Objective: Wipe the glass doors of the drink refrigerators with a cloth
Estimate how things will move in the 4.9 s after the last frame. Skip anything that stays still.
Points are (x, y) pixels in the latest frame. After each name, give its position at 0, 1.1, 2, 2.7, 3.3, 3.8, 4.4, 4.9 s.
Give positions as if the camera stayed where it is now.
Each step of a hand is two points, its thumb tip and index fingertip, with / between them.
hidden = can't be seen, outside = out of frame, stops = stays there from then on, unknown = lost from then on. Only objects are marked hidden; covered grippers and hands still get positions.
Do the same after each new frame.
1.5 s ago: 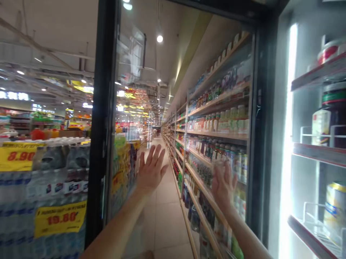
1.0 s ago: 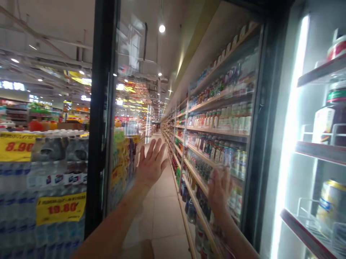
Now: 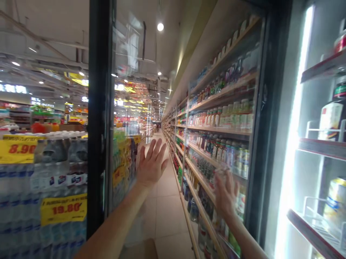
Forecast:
crumpled light cloth: (223, 176) (233, 152) (219, 142) (211, 135) (190, 169) (172, 176) (195, 135) (225, 122)
left hand: (166, 158)/(166, 143) (165, 157)/(165, 143) (165, 157)/(165, 143) (165, 157)/(165, 143) (154, 179)/(155, 165) (142, 196)/(143, 182) (133, 190)/(130, 175) (133, 194)/(125, 180)
right hand: (216, 187)/(215, 175) (220, 163)/(221, 150) (213, 152)/(212, 139) (206, 145)/(202, 133) (193, 183)/(184, 175) (178, 183)/(168, 179) (187, 159)/(180, 148) (212, 131)/(213, 117)

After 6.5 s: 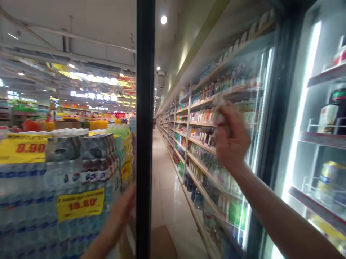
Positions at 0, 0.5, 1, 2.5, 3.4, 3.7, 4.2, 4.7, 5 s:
crumpled light cloth: hidden hidden hidden hidden (295, 72) outside outside (301, 103) outside

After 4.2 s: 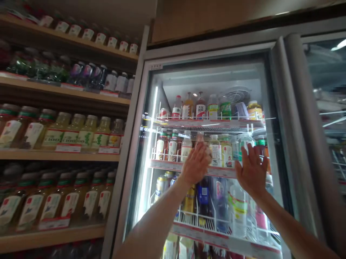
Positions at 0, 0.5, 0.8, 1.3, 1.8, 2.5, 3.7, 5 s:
crumpled light cloth: (203, 147) (164, 143) (184, 151) (145, 154) (188, 180) (182, 196) (180, 212) (171, 167)
left hand: (196, 156)/(199, 149) (174, 152)/(177, 144) (179, 159)/(183, 152) (164, 165)/(166, 156) (181, 185)/(187, 176) (174, 203)/(181, 193) (175, 223)/(182, 215) (175, 177)/(178, 167)
right hand: (234, 159)/(242, 144) (236, 165)/(240, 150) (237, 165)/(241, 151) (237, 165)/(240, 151) (238, 166)/(241, 151) (241, 185)/(242, 169) stops

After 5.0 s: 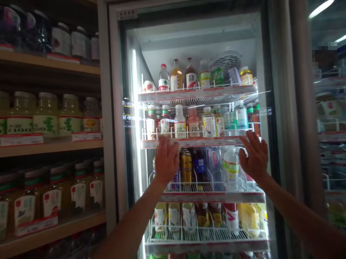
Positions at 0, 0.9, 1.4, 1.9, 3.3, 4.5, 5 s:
crumpled light cloth: (167, 144) (180, 136) (176, 120) (201, 139) (220, 108) (212, 142) (253, 142)
left hand: (173, 153)/(175, 142) (178, 146)/(183, 135) (183, 132)/(180, 119) (198, 150)/(199, 133) (162, 141)/(156, 127) (162, 164)/(158, 150) (162, 165)/(158, 152)
right hand: (240, 149)/(239, 136) (241, 150)/(240, 136) (243, 150)/(242, 136) (213, 149)/(209, 155) (216, 116)/(212, 107) (212, 151)/(208, 139) (230, 149)/(231, 137)

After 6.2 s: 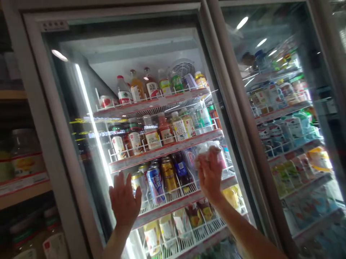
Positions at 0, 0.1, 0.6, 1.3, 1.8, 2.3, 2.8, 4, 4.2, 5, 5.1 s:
crumpled light cloth: (209, 157) (181, 176) (221, 167) (202, 183) (238, 167) (190, 177) (225, 144) (183, 157) (187, 150) (161, 172) (163, 172)
left hand: (138, 186)/(129, 174) (138, 187)/(129, 175) (138, 186)/(130, 175) (142, 194)/(133, 183) (146, 205)/(139, 194) unknown
right hand: (202, 171)/(198, 158) (190, 181)/(182, 172) (209, 179)/(205, 169) (203, 193)/(195, 185) (228, 180)/(225, 167) (198, 180)/(189, 171) (216, 154)/(212, 144) (185, 159)/(185, 155) (188, 148)/(187, 147) (162, 173)/(160, 160) (162, 176)/(158, 167)

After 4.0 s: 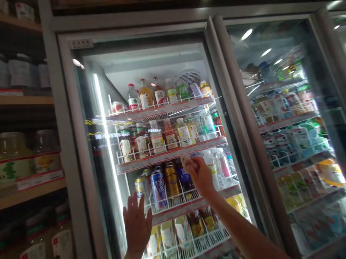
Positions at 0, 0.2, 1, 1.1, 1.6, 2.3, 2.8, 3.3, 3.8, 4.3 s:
crumpled light cloth: (188, 163) (191, 156) (165, 176) (167, 176) (196, 149) (182, 145) (219, 116) (198, 108) (169, 124) (183, 108)
left hand: (148, 209)/(143, 197) (147, 209)/(143, 197) (148, 209)/(143, 197) (146, 210)/(143, 198) (150, 171)/(143, 159) (149, 172)/(142, 160) unknown
right hand: (189, 164)/(189, 160) (193, 154)/(191, 153) (167, 176)/(166, 164) (166, 179)/(163, 170) (196, 157)/(191, 145) (190, 152)/(182, 141) (209, 125)/(206, 113) (190, 119)/(189, 108) (173, 132)/(164, 122) (175, 121)/(171, 109)

